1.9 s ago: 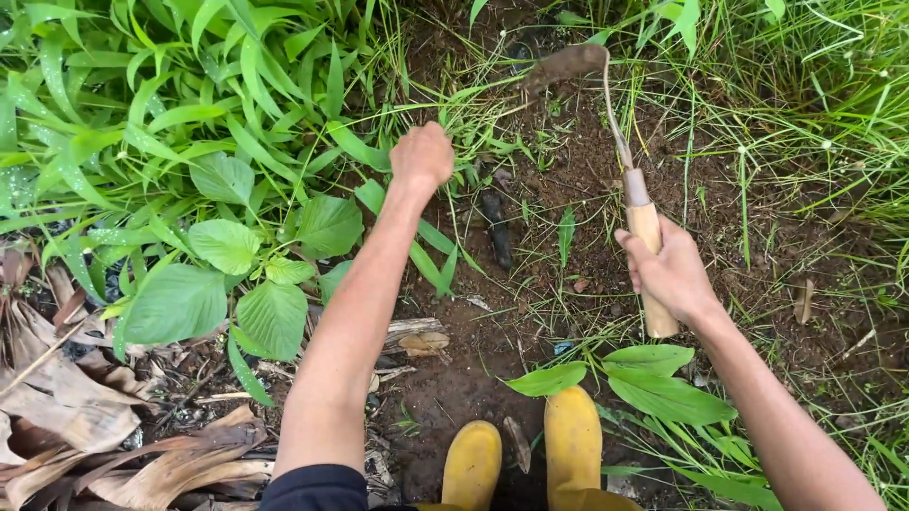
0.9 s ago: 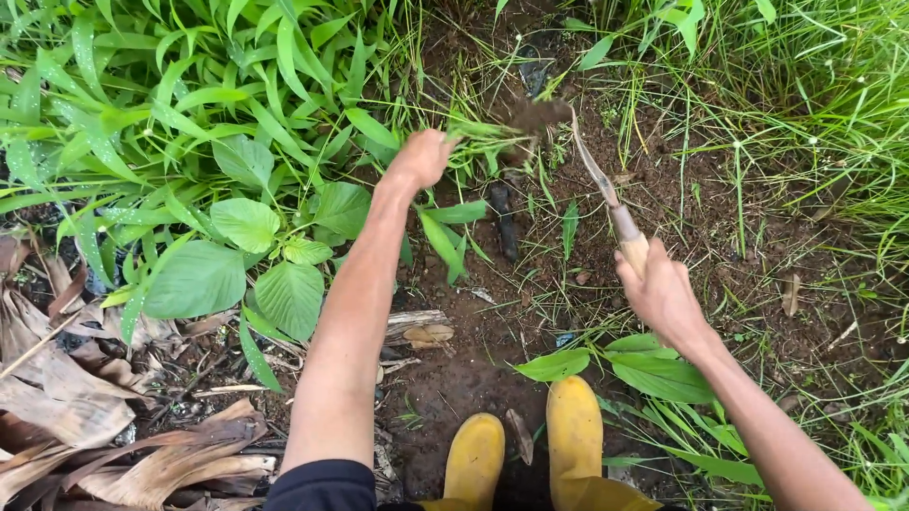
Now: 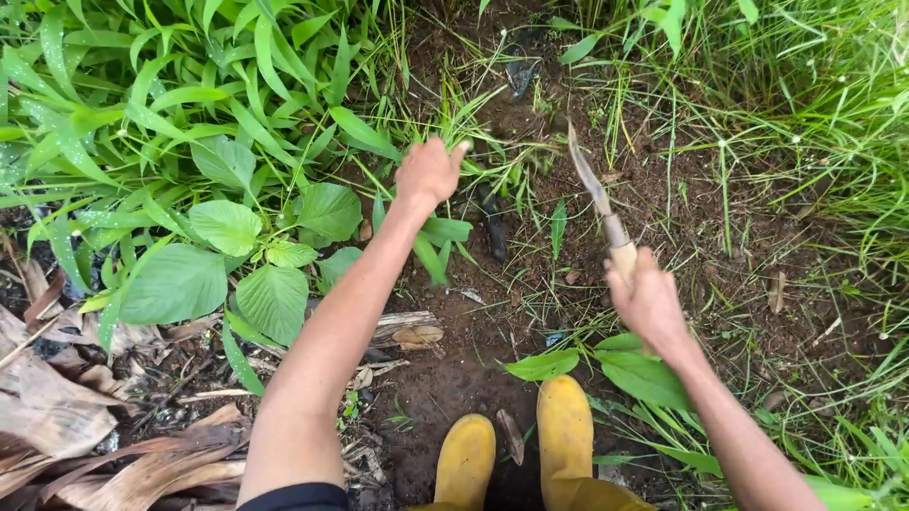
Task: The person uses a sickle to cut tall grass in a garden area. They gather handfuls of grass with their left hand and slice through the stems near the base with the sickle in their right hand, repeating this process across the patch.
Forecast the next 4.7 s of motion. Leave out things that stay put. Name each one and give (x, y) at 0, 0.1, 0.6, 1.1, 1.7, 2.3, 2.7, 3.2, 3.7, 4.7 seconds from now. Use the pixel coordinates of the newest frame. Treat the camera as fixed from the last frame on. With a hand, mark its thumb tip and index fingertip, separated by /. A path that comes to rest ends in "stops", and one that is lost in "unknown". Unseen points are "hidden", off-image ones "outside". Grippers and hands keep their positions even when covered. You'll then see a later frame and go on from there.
sickle with wooden handle: (609, 220) (612, 217) (606, 228) (641, 225) (615, 225) (600, 230) (602, 231) (588, 214) (604, 205) (600, 219)
bunch of green grass: (457, 135) (455, 139) (460, 144) (454, 142) (432, 149) (422, 141) (436, 146) (460, 130) (446, 131) (424, 130)
left hand: (462, 152)/(447, 160) (477, 161)/(459, 172) (477, 170)/(476, 193) (464, 167)/(468, 185) (440, 175)/(442, 197) (412, 173)/(402, 168) (480, 170)/(464, 132) (459, 144)/(457, 137) (437, 151)/(438, 140) (422, 161)/(418, 143)
right hand: (598, 280)/(617, 275) (611, 269)/(623, 276) (607, 281)/(622, 276) (623, 272)/(624, 281) (605, 272)/(602, 275) (591, 282)/(599, 281) (588, 288)/(602, 289) (584, 271)/(593, 260) (591, 257)/(607, 259) (597, 281)/(607, 273)

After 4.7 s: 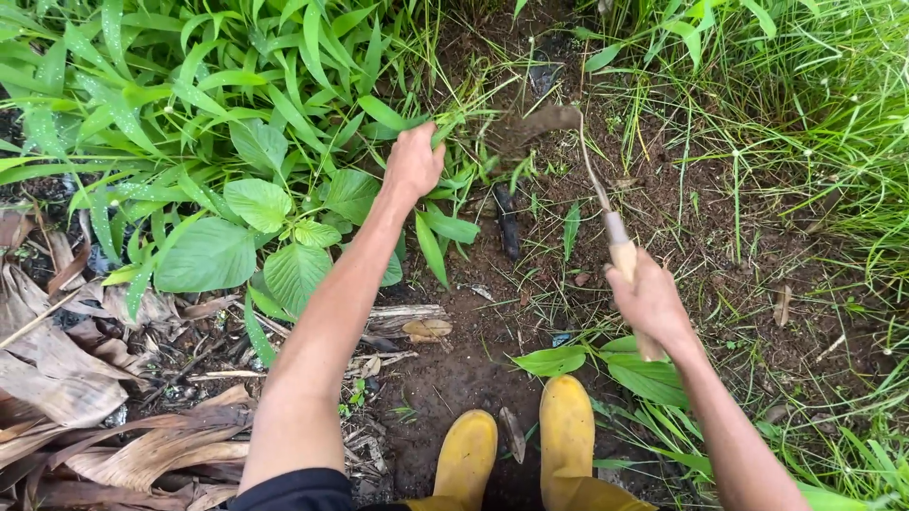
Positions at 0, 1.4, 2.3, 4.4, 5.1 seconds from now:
sickle with wooden handle: (612, 220) (557, 100) (612, 137) (534, 88) (529, 94)
bunch of green grass: (447, 125) (465, 136) (440, 112) (469, 45) (471, 53)
left hand: (443, 154)/(440, 137) (461, 164)/(455, 170) (464, 139)/(455, 111) (451, 36)/(450, 48) (455, 49)/(452, 54)
right hand: (607, 279)/(616, 273) (551, 146)/(565, 150) (591, 178)/(586, 192) (505, 128)/(509, 140) (502, 135)/(506, 153)

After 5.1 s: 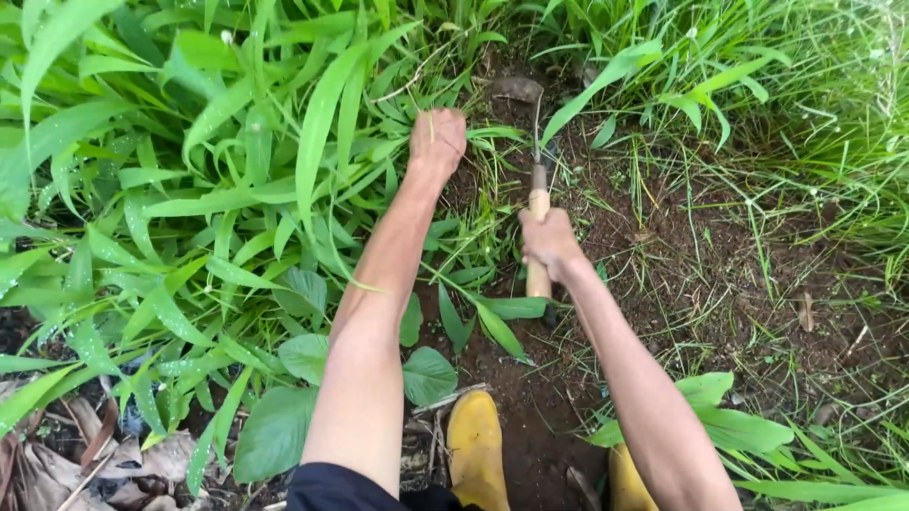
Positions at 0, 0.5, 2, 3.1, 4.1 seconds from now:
sickle with wooden handle: (538, 173) (531, 184) (511, 175) (506, 198) (547, 235)
bunch of green grass: (466, 136) (465, 132) (453, 132) (444, 128) (460, 187)
left hand: (450, 135)/(447, 140) (449, 136)/(444, 141) (465, 147)/(459, 158) (461, 148)/(461, 163) (479, 206)/(463, 193)
right hand: (522, 218)/(525, 229) (509, 236)/(511, 243) (501, 224)/(495, 227) (495, 244)/(491, 250) (549, 291)/(553, 280)

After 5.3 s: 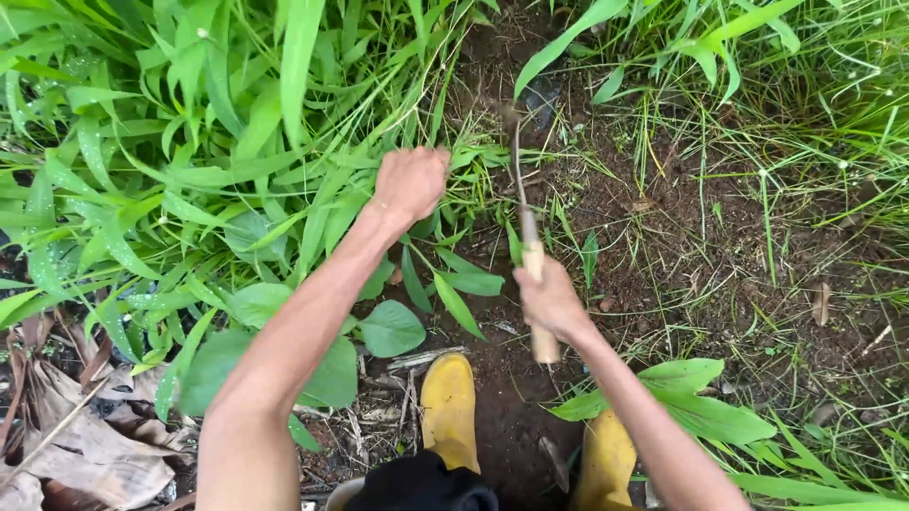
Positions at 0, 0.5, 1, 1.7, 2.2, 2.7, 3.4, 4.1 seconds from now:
sickle with wooden handle: (527, 220) (564, 182) (563, 161) (619, 241) (724, 241) (733, 279) (786, 304) (757, 303)
bunch of green grass: (443, 159) (449, 161) (455, 157) (470, 205) (488, 249) (493, 359) (568, 139) (584, 144)
left hand: (440, 169)/(436, 186) (436, 162)/(437, 190) (449, 168)/(444, 180) (454, 224)/(445, 217) (479, 297)/(480, 268) (494, 393)/(489, 391) (594, 170)/(560, 159) (586, 182)/(587, 175)
right hand: (521, 268)/(523, 268) (581, 227)/(592, 223) (584, 197)/(605, 211) (626, 282)/(644, 291) (723, 283)/(720, 306) (733, 317)/(730, 346) (767, 339)/(754, 366) (742, 340)/(732, 364)

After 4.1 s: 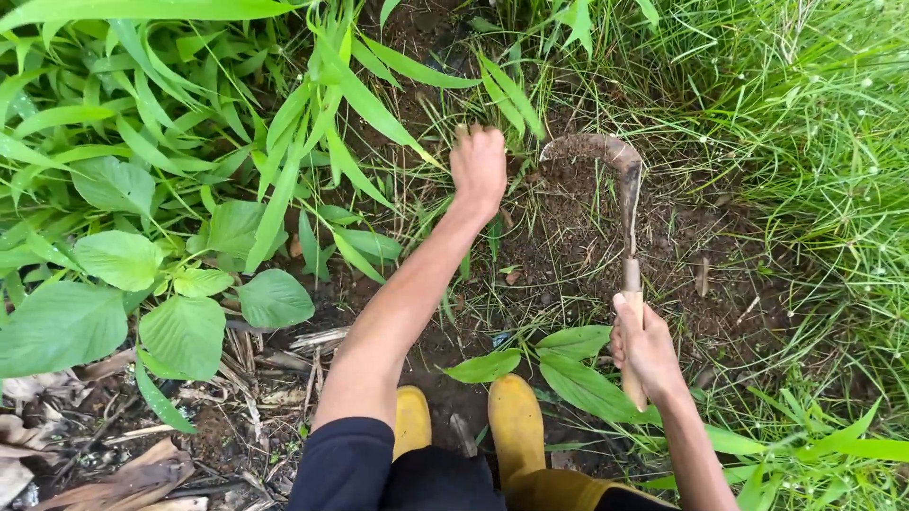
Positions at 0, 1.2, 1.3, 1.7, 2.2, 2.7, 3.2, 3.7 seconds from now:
sickle with wooden handle: (632, 264) outside outside outside (814, 433) (693, 320) (659, 309) (644, 301)
bunch of green grass: (490, 121) outside outside (797, 450) stops
left hand: (488, 155)/(489, 148) outside outside (729, 463)/(774, 434) (532, 297)/(541, 304) (525, 262)/(513, 275) (456, 218)/(404, 193) (378, 176)/(381, 191)
right hand: (619, 299)/(611, 324) outside outside outside (759, 462)/(753, 488) (664, 360)/(667, 373) (635, 355)/(639, 366) (621, 349)/(623, 357)

